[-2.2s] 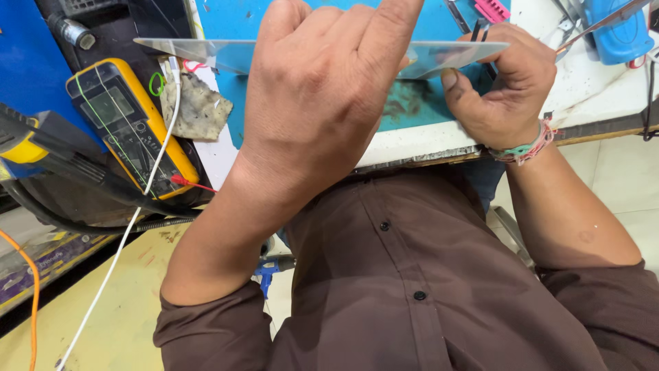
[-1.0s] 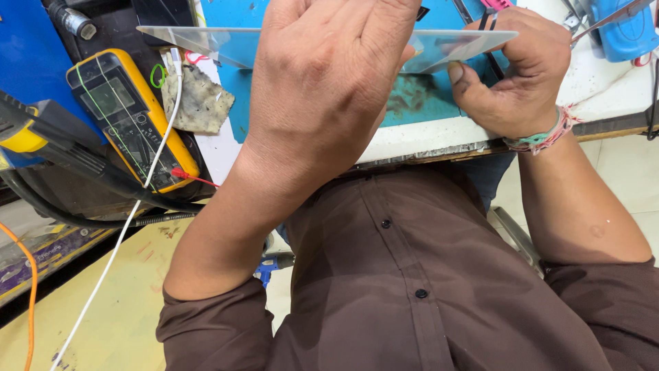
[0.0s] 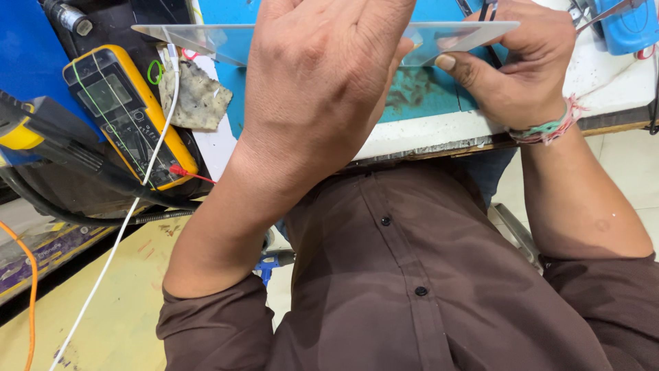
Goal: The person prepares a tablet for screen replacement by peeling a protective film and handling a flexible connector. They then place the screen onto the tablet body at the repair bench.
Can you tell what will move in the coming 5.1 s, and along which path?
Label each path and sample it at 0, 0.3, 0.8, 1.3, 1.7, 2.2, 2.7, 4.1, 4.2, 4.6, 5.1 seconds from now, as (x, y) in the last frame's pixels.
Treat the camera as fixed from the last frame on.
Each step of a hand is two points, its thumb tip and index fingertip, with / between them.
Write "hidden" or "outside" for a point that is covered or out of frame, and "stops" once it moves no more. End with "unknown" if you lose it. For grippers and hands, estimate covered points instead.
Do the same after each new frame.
tablet glass digitizer panel: (327, 44) (349, 45) (430, 20) (443, 70) (415, 84) (375, 115) (373, 112) (357, 137) (357, 133) (412, 125) (452, 71)
left hand: (380, 63)/outside (382, 52)/(378, 15) (416, 27)/outside (439, 60)/outside (397, 181)/(456, 168) (377, 213)/(408, 208) (375, 216)/(404, 213) (377, 234)/(389, 233) (362, 229)/(376, 227) (368, 164)/(362, 142) (355, 131)/(353, 108)
right hand: (444, 61)/(456, 46) (456, 55)/(466, 39) outside (529, 14)/outside (517, 125)/(536, 90) (457, 180)/(459, 175) (460, 193)/(458, 182) (446, 208)/(447, 194) (446, 195)/(451, 180) (443, 130)/(463, 86) (415, 104)/(387, 104)

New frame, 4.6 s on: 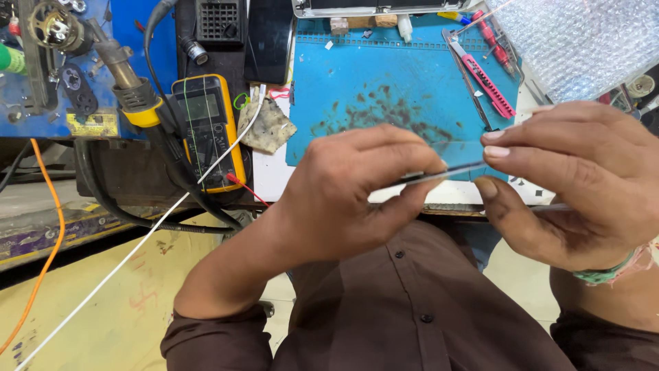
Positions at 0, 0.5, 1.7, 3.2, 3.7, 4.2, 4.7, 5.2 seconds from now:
tablet glass digitizer panel: (458, 165) (482, 141) (472, 144) (443, 145) stops
left hand: (428, 184)/(431, 168) (423, 164)/(428, 150) (410, 166)/(418, 144) (390, 154)/(412, 136) (384, 158)/(410, 141) (390, 157)/(410, 146) stops
right hand: (473, 174)/(489, 148) (454, 159)/(443, 153) (437, 169)/(440, 159) (463, 155)/(461, 126) (474, 155)/(465, 128) (464, 161)/(464, 130) (471, 150)/(469, 128) (472, 152)/(471, 132)

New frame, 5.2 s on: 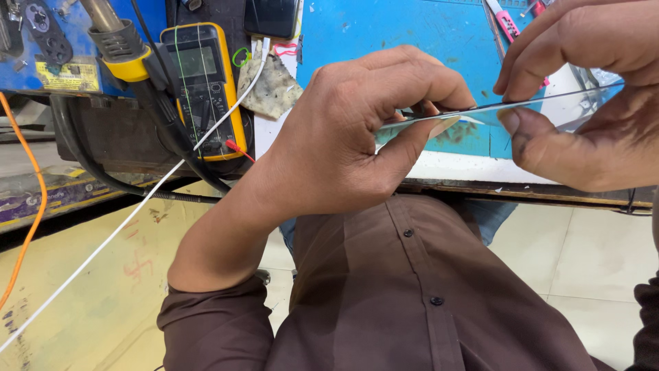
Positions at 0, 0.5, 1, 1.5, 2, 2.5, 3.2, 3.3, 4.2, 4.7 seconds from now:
tablet glass digitizer panel: (488, 111) (491, 118) (466, 123) (416, 129) (394, 111) (394, 110) (394, 108) (394, 109) (392, 115) (392, 115)
small black home button bracket: hidden hidden hidden (503, 153) (472, 128) (470, 131) (469, 132) (469, 132) (465, 135) (464, 136)
left hand: (428, 121)/(460, 104) (440, 139)/(465, 108) (442, 187)/(452, 131) (474, 193)/(495, 174) (446, 162)/(452, 140) (457, 194)/(454, 140) (458, 194)/(456, 139) (458, 196)/(457, 136) (452, 192)/(457, 135) (451, 191)/(454, 135)
right hand: (515, 120)/(521, 95) (511, 146)/(517, 82) (522, 146)/(522, 112) (508, 124)/(509, 116) (506, 116)/(508, 99) (479, 131)/(481, 119) (482, 133)/(491, 131) (479, 136)/(488, 130) (471, 134)/(481, 134) (479, 127)/(488, 131)

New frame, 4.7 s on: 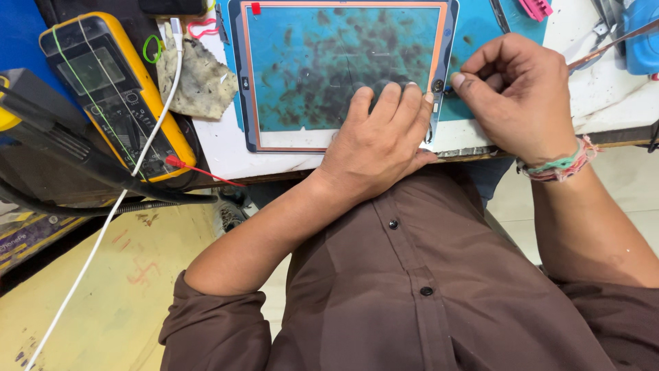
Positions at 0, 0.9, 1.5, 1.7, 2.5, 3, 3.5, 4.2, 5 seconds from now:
left hand: (430, 158)/(426, 90) (429, 161)/(427, 97) (430, 162)/(425, 104) (430, 161)/(426, 104) (431, 159)/(424, 103) (427, 161)/(425, 106) (427, 163)/(424, 103) (422, 162)/(423, 111) (428, 163)/(427, 98)
right hand: (456, 72)/(468, 75) (490, 82)/(483, 70) (459, 88)/(457, 77) (453, 85)/(452, 75) (447, 83)/(450, 70) (439, 83)/(457, 69) (455, 75)/(460, 69) (448, 127)/(433, 110) (441, 141)/(434, 115)

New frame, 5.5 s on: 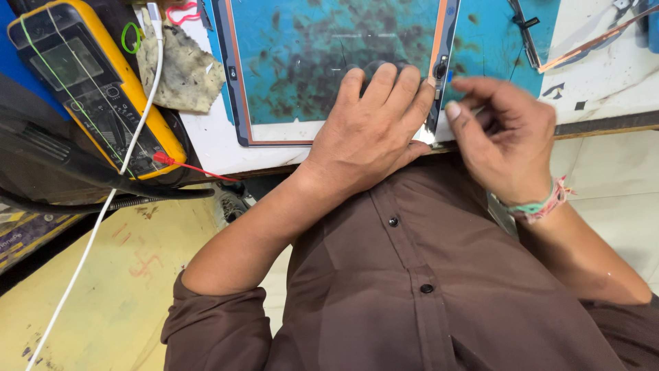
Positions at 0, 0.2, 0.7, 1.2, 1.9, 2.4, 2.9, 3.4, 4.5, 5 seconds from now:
left hand: (424, 148)/(426, 77) (422, 150)/(426, 80) (423, 149)/(427, 79) (422, 155)/(424, 82) (427, 146)/(436, 75) (429, 145)/(437, 73) (427, 145)/(439, 73) (430, 147)/(433, 66) stops
right hand: (451, 101)/(456, 83) (452, 84)/(458, 59) (444, 85)/(448, 59) (463, 77)/(464, 54) (465, 80)/(452, 59) (467, 79)/(449, 55) (461, 57)/(473, 52) (453, 53)/(472, 58) (461, 64)/(480, 63) (457, 65)/(478, 64)

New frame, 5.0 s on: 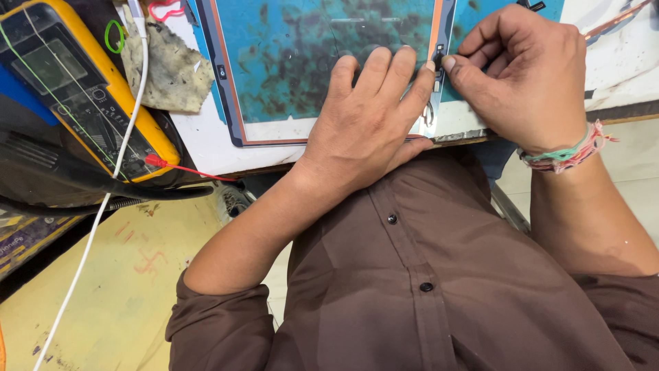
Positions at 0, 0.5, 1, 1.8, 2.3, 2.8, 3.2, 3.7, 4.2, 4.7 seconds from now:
small black home button bracket: (439, 61) (440, 62) (440, 63) (440, 58) (445, 57) (442, 67) (445, 67) (502, 26) (591, 59) (591, 59)
left hand: (425, 143)/(425, 63) (425, 143)/(430, 63) (426, 143)/(430, 63) (428, 143)/(429, 61) (427, 143)/(427, 64) (425, 143)/(431, 58) (425, 139)/(429, 54) (425, 141)/(424, 53) (440, 145)/(416, 61) (405, 141)/(370, 87)
right hand: (451, 60)/(473, 58) (453, 61)/(474, 59) (450, 42)/(470, 54) (451, 73)/(457, 46) (449, 69)/(454, 48) (458, 66)/(474, 58) (460, 62)/(478, 56) (519, 64)/(519, 55) (626, 62)/(637, 54) (638, 48)/(645, 46)

